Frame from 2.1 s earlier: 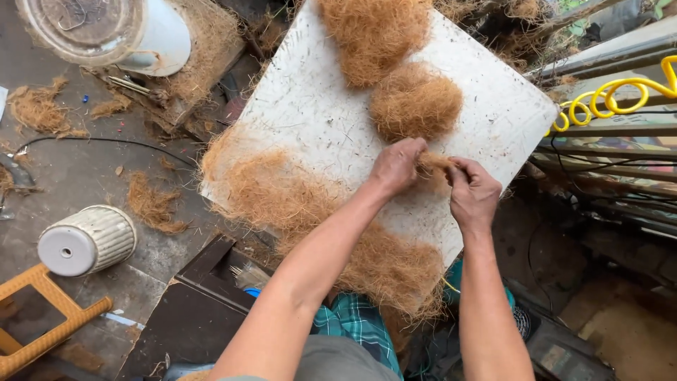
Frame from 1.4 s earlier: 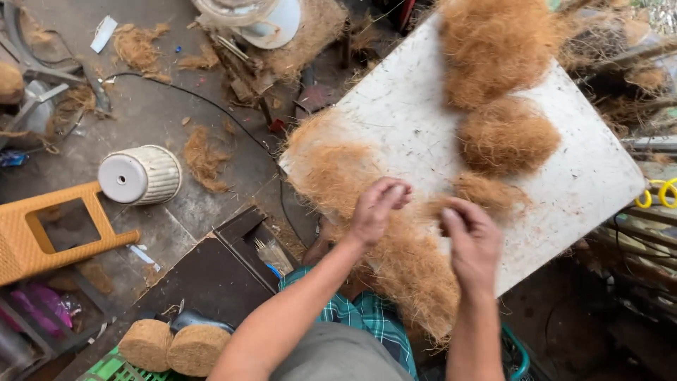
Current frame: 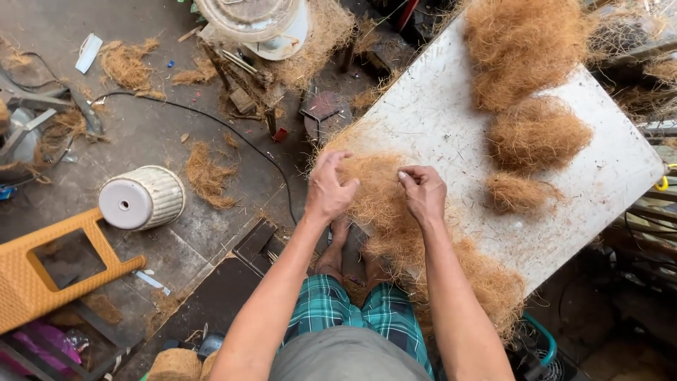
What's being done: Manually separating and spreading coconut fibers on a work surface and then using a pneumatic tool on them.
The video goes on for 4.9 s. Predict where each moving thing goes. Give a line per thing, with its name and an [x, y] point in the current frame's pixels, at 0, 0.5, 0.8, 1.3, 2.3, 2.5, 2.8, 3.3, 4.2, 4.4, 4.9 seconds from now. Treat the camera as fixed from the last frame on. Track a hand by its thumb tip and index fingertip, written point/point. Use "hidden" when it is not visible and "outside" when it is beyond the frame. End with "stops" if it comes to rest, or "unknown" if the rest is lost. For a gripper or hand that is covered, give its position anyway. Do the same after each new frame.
small clump of coconut fiber: [518, 195] [518, 195] [518, 195] [518, 195] [518, 195] [518, 195] [518, 195] [543, 199] [510, 175] stops
thin tuft of coconut fiber: hidden hidden hidden hidden hidden hidden hidden hidden [626, 208] [615, 207] [640, 221]
left hand: [354, 179]/[351, 155] [358, 168]/[358, 148] [384, 188]/[391, 180] [360, 164]/[341, 139] [334, 155]/[323, 142] [358, 158]/[334, 130] [488, 202]/[495, 171] [520, 181]/[533, 179] [596, 202]/[620, 176] [561, 191]/[571, 191] [642, 223]/[628, 216]
right hand: [401, 176]/[400, 172] [403, 178]/[404, 177] [401, 185]/[403, 182] [413, 175]/[423, 161] [420, 157]/[429, 138] [565, 165]/[570, 152] [560, 208]/[546, 182] [587, 202]/[584, 193] [639, 205]/[649, 196] [639, 200]/[651, 195] [647, 218]/[661, 213]

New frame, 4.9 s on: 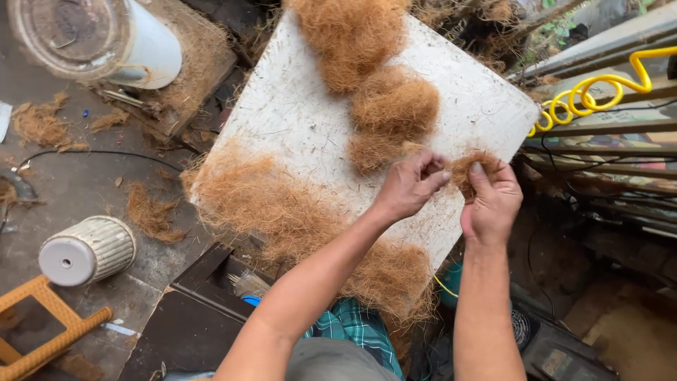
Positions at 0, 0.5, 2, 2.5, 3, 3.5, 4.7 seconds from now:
thin tuft of coconut fiber: [468, 170] [461, 207] [192, 172] [191, 158] hidden hidden hidden
left hand: [450, 174]/[448, 169] [346, 92]/[324, 61] [185, 185]/[172, 176] [198, 174]/[198, 170] [213, 179]/[216, 165] [241, 208]/[241, 177] [261, 237]/[264, 240]
right hand: [472, 166]/[483, 157] [467, 201]/[470, 193] [204, 176]/[210, 167] [200, 157]/[204, 153] [254, 199]/[257, 195] [272, 212]/[272, 213] [307, 257]/[305, 257]

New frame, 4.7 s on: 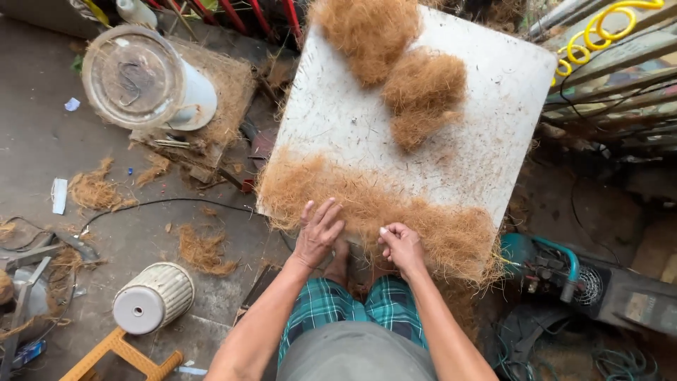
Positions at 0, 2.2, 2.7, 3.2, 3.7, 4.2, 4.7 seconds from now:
yellow coiled air hose: [588, 40] [588, 40] [582, 134] [571, 297] [576, 380] outside outside
left hand: [338, 224]/[341, 225] [553, 299]/[529, 274] outside/[676, 282] outside outside outside outside

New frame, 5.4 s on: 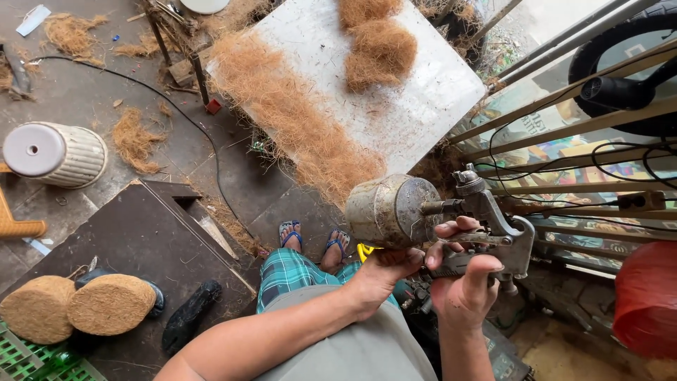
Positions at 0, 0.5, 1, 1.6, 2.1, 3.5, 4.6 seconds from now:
metal spray gun with canister: [455, 217] [455, 217] [456, 214] [525, 203] [547, 184] [592, 247] [588, 272]
yellow coiled air hose: [366, 252] [370, 256] [374, 253] [412, 218] [429, 202] [448, 175] [437, 191]
left hand: [422, 259]/[420, 262] [426, 259]/[425, 262] [427, 263]/[423, 255] [481, 250]/[479, 251] [501, 227]/[500, 226] [580, 214]/[586, 189] [575, 249]/[575, 230]
right hand: [493, 265]/[459, 224] [493, 261]/[459, 223] [492, 255]/[459, 221] [539, 220]/[541, 214] [568, 195]/[550, 193] [650, 296]/[580, 245] [628, 324]/[562, 249]

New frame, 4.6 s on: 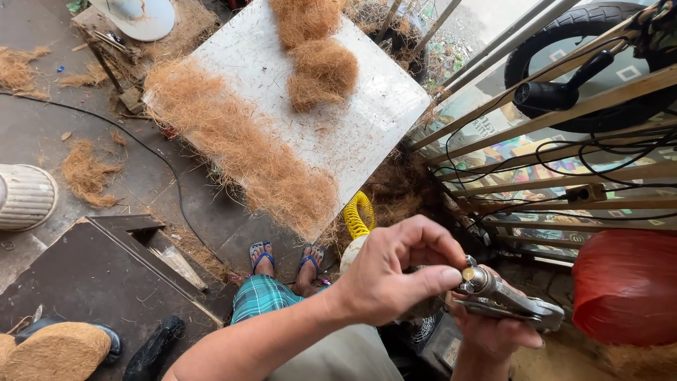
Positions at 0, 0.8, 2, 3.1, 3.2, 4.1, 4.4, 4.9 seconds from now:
metal spray gun with canister: [489, 294] [484, 293] [475, 289] [349, 255] [346, 253] [322, 246] [320, 247] [311, 255]
yellow coiled air hose: [359, 216] [360, 221] [357, 220] [326, 239] [324, 240] [299, 248] [296, 248] [289, 249]
left hand: [459, 279]/[461, 257] [464, 270]/[464, 268] [431, 273]/[442, 265] [252, 229]/[264, 223] [247, 229]/[258, 223] [221, 233]/[234, 229] [217, 233]/[231, 229] [208, 233]/[225, 230]
right hand: [537, 340]/[478, 265] [526, 335]/[454, 271] [518, 331]/[459, 273] [347, 265]/[351, 253] [343, 261]/[349, 251] [317, 250]/[324, 256] [318, 252]/[325, 260] [305, 257]/[312, 257]

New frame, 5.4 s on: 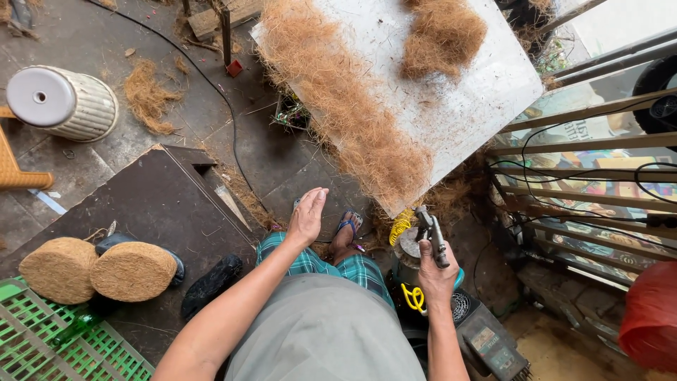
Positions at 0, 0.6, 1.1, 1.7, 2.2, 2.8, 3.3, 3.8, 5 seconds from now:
metal spray gun with canister: [425, 237] [412, 231] [408, 229] [428, 238] [411, 229] [414, 236] [502, 297] [505, 300] [496, 280]
yellow coiled air hose: [400, 225] [393, 218] [388, 219] [396, 225] [391, 281] [405, 287] [413, 212] [413, 213] [420, 207]
left hand: [321, 193]/[327, 192] [328, 200]/[335, 190] [373, 315]/[426, 309] [348, 212]/[354, 211] [363, 203]/[367, 200] [366, 208]/[371, 204] [480, 281]/[503, 272] [493, 281]/[502, 286] [481, 262]/[495, 264]
right hand: [423, 239]/[424, 251] [411, 231]/[411, 244] [409, 230]/[408, 245] [427, 241]/[425, 254] [409, 231]/[403, 243] [415, 241]/[414, 241] [543, 334]/[487, 304] [545, 339]/[486, 281] [534, 317]/[473, 280]

